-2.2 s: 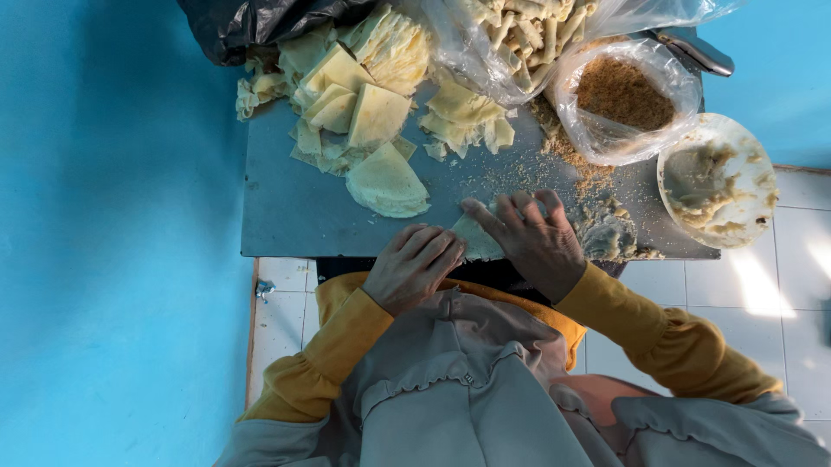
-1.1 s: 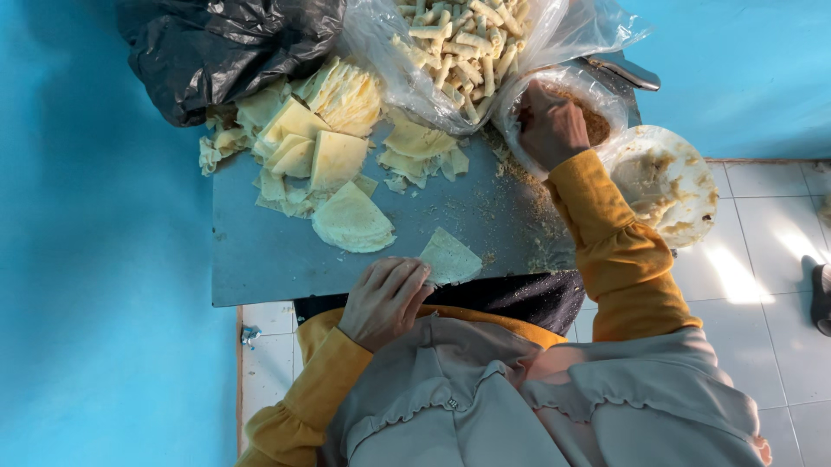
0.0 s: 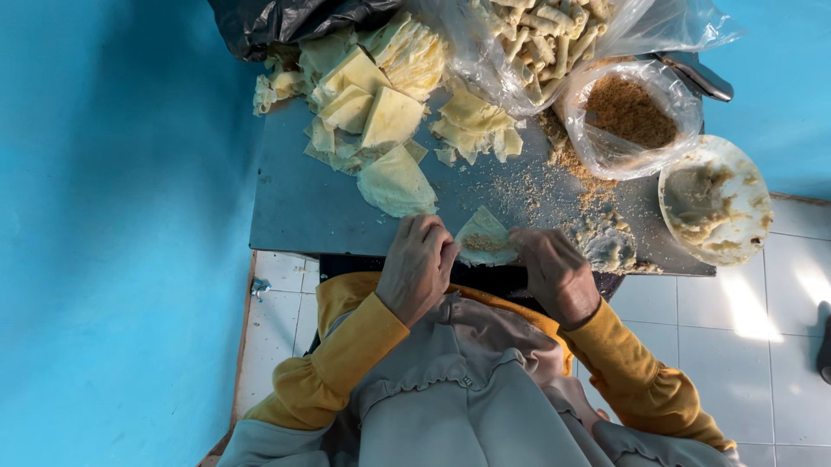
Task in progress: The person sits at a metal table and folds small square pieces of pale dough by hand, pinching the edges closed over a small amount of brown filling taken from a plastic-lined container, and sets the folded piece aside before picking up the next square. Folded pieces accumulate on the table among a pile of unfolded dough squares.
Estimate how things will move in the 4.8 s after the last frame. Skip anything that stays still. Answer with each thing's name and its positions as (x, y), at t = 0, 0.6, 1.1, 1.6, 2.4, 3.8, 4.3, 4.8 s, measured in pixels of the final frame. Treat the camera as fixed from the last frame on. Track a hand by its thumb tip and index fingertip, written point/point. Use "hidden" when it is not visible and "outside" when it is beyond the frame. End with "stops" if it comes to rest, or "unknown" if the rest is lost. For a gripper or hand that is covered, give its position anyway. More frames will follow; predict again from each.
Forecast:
pale dough wrapper: (484, 239) (487, 238) (481, 226) (485, 221) (488, 218) hidden hidden hidden
pale dough wrapper: hidden hidden hidden hidden hidden (401, 174) (483, 141) (481, 228)
left hand: (458, 248)/(447, 244) (474, 270)/(478, 248) (469, 245)/(472, 239) (465, 245)/(472, 232) (472, 234)/(471, 227) (380, 209)/(384, 170) (421, 212)/(416, 195) (455, 260)/(461, 245)
right hand: (510, 259)/(514, 245) (526, 241)/(512, 222) (491, 239)/(491, 218) (495, 237)/(497, 215) (498, 231)/(499, 208) (417, 200)/(408, 153) (507, 139)/(515, 106) (496, 242)/(502, 211)

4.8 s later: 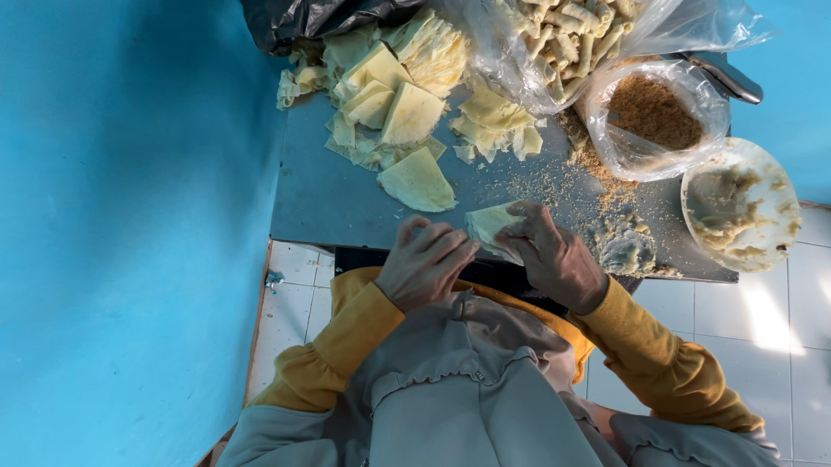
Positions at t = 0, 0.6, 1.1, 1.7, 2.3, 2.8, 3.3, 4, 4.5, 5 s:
left hand: (468, 258)/(475, 243) (475, 268)/(480, 249) (488, 264)/(497, 245) (475, 267)/(484, 254) (469, 268)/(478, 255) (467, 268)/(473, 254) (460, 265)/(468, 254) (478, 266)/(475, 252) (479, 262)/(474, 252) (470, 263)/(478, 249)
right hand: (510, 241)/(517, 210) (527, 215)/(543, 190) (559, 213)/(564, 177) (526, 240)/(493, 211) (531, 232)/(485, 213) (527, 253)/(488, 231) (627, 114)/(609, 93) (544, 209)/(548, 189) (510, 277)/(515, 246) (524, 265)/(505, 246)

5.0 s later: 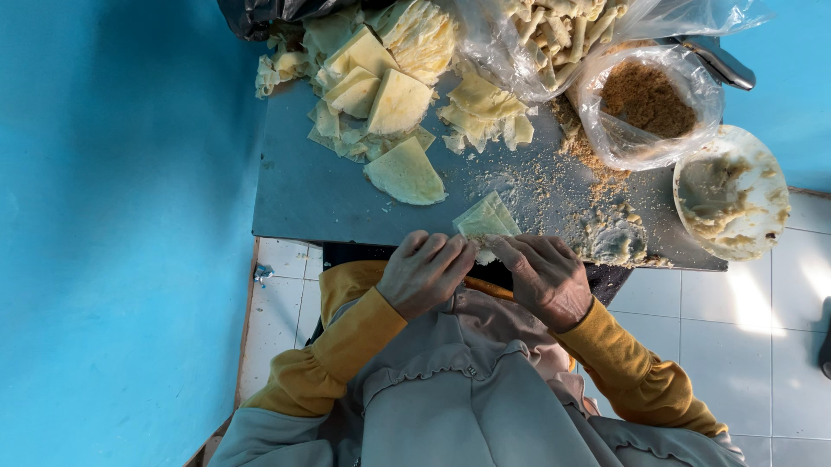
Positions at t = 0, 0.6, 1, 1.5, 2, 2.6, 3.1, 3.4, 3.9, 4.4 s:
pale dough wrapper: (487, 230) (487, 222) (484, 217) (488, 210) (488, 208) (490, 215) (495, 187) hidden hidden hidden
left hand: (461, 256)/(470, 242) (471, 251)/(481, 235) (471, 249)/(477, 233) (464, 230)/(469, 224) (469, 237)/(466, 231) (469, 241)/(459, 214) (460, 240)/(459, 219) (453, 235)/(447, 213) (465, 226)/(458, 215) (468, 228)/(462, 221)
right hand: (516, 258)/(497, 239) (496, 246)/(503, 201) (490, 245)/(499, 201) (491, 240)/(501, 207) (498, 228)/(502, 196) (474, 258)/(497, 207) (487, 195)/(512, 145) (643, 44)/(656, 16) (606, 108)/(614, 81) (479, 238)/(480, 221)

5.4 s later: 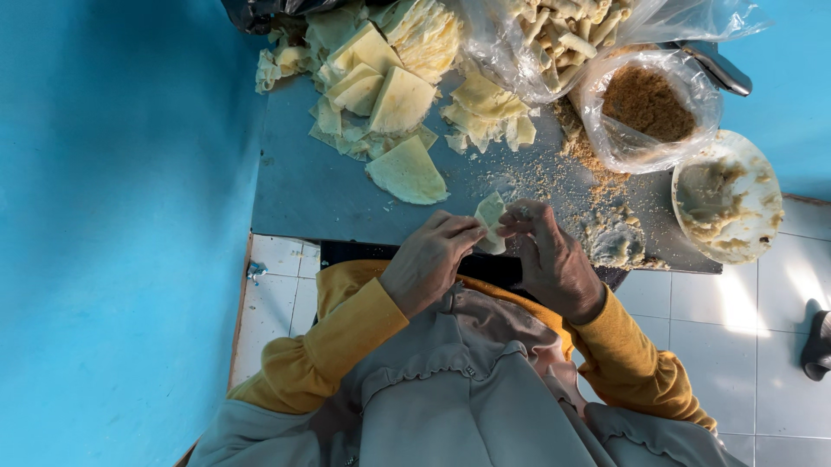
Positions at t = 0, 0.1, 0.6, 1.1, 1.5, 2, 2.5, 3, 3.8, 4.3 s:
pale dough wrapper: (491, 223) (491, 223) (490, 212) (486, 211) (490, 209) (491, 205) (489, 216) (485, 194) hidden hidden
left hand: (470, 250)/(484, 228) (466, 253)/(485, 229) (463, 228)/(478, 216) (467, 217)/(472, 214) (468, 229)/(474, 218) (470, 230)/(475, 215) (471, 251)/(467, 227) (425, 184)/(420, 144) (412, 184)/(409, 164) (425, 190)/(422, 169)
right hand: (525, 236)/(515, 210) (517, 243)/(511, 213) (497, 225)/(503, 187) (495, 226)/(497, 177) (495, 230)/(506, 193) (499, 228)/(513, 194) (496, 256)/(508, 213) (493, 210)/(486, 164) outside outside

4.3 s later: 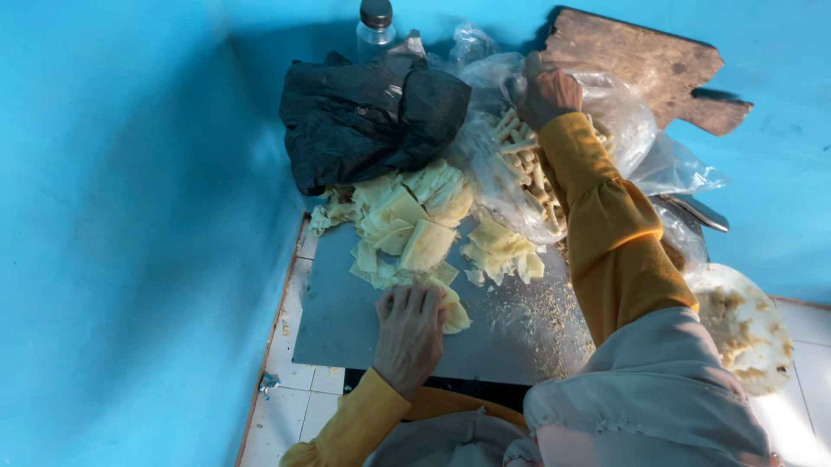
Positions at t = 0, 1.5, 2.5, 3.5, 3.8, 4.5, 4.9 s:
pale dough wrapper: hidden (492, 344) (500, 348) (512, 351) stops
left hand: (445, 313)/(441, 293) (468, 344)/(468, 336) (471, 385)/(476, 359) (484, 385)/(488, 359) (480, 382)/(484, 358) (472, 351)/(470, 343) (477, 348)/(471, 338)
right hand: (505, 73)/(522, 46) (513, 374)/(508, 349) (643, 417)/(611, 372) (553, 345)/(509, 322) (544, 336)/(532, 319) (592, 232)/(589, 219) (607, 219)/(618, 214)

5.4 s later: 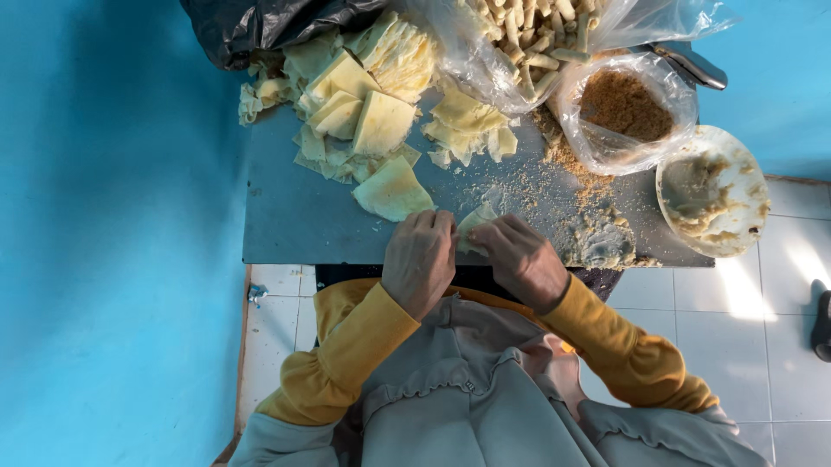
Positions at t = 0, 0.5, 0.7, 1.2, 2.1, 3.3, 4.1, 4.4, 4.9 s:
pale dough wrapper: (476, 230) (489, 231) (489, 231) (485, 229) (482, 223) hidden (479, 195) hidden hidden
stack of fan-shaped dough wrappers: (393, 189) (393, 189) (393, 189) (393, 189) (393, 189) (393, 189) (405, 194) (404, 191) (439, 184)
left hand: (454, 235)/(450, 229) (470, 244)/(470, 234) (468, 252)/(476, 235) (468, 254)/(477, 240) (463, 231)/(469, 223) (473, 247)/(466, 223) (394, 198)/(390, 181) (393, 190)/(389, 186) (427, 182)/(419, 160)
right hand: (484, 249)/(475, 234) (515, 232)/(516, 222) (520, 234)/(516, 218) (514, 238)/(504, 223) (493, 233)/(497, 210) (498, 232)/(500, 209) (485, 193)/(501, 154) (571, 73)/(574, 21) (467, 187)/(486, 118)

